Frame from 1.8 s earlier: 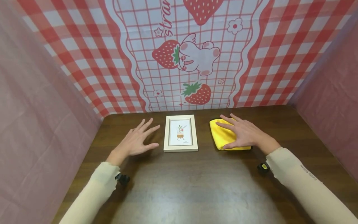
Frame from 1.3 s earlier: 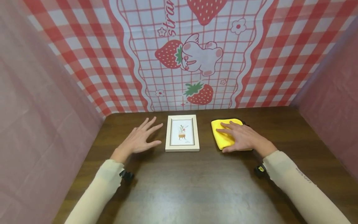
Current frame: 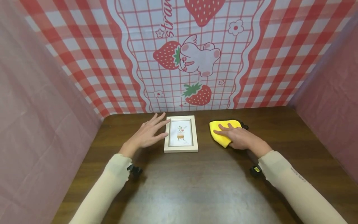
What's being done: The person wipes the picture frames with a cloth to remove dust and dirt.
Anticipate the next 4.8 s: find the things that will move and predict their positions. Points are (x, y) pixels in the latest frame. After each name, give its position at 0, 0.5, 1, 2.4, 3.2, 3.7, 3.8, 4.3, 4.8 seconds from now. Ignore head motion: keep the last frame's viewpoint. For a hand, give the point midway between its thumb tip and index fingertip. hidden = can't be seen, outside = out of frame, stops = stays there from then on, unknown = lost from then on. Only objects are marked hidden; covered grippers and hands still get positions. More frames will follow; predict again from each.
yellow cleaning cloth: (227, 133) (227, 132) (226, 133) (226, 132) (225, 123) (219, 119) (217, 118) (206, 117) (198, 120)
left hand: (173, 127) (171, 128) (172, 132) (173, 136) stops
right hand: (225, 137) (225, 138) (225, 137) (225, 137) (230, 123) (222, 119) (221, 118) (210, 117) (200, 120)

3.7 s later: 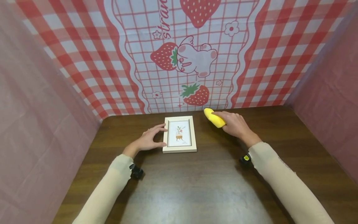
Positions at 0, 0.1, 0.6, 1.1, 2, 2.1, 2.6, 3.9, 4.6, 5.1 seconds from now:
yellow cleaning cloth: (216, 119) (214, 118) (204, 118) (196, 120) (195, 124) (195, 124) (196, 129) (198, 140) (195, 129) (194, 123)
right hand: (220, 118) (219, 118) (208, 117) (198, 120) (193, 128) (193, 128) (193, 133) (195, 146) (193, 133) (192, 126)

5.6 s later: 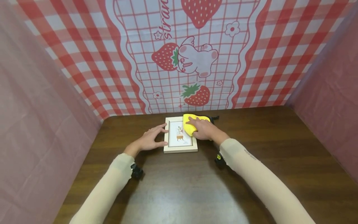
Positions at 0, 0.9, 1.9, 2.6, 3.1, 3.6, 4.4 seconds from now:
yellow cleaning cloth: (195, 124) (197, 137) (197, 138) (195, 127) (194, 123) (197, 117) (199, 120)
right hand: (193, 128) (194, 141) (193, 142) (192, 128) (194, 125) (198, 114) (201, 112)

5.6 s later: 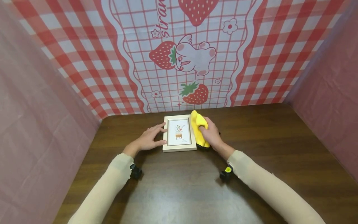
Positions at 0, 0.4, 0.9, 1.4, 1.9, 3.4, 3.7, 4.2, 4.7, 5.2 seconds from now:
yellow cleaning cloth: (200, 129) (201, 135) (201, 136) (200, 129) (199, 120) (201, 133) (202, 138) (201, 135) (199, 128) (198, 121)
right hand: (202, 122) (203, 127) (203, 127) (202, 121) (202, 113) (203, 125) (204, 130) (203, 127) (201, 120) (200, 114)

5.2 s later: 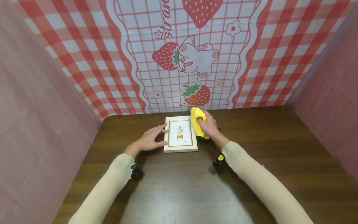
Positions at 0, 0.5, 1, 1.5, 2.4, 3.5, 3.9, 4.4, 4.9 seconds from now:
yellow cleaning cloth: (199, 123) (202, 116) (193, 111) (189, 116) (180, 115) (174, 116) (180, 116) (184, 116) (180, 116)
right hand: (201, 116) (205, 107) (197, 109) (194, 116) (181, 116) (176, 117) (183, 116) (189, 116) (181, 116)

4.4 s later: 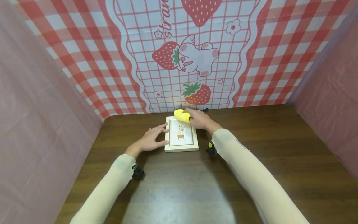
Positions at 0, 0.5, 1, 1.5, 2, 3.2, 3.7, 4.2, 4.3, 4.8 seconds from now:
yellow cleaning cloth: (185, 115) (181, 115) (177, 116) (178, 116) (179, 115) (185, 112) (187, 111) (185, 115) stops
right hand: (189, 115) (182, 116) (176, 118) (175, 120) (178, 119) (192, 113) (194, 108) (192, 117) stops

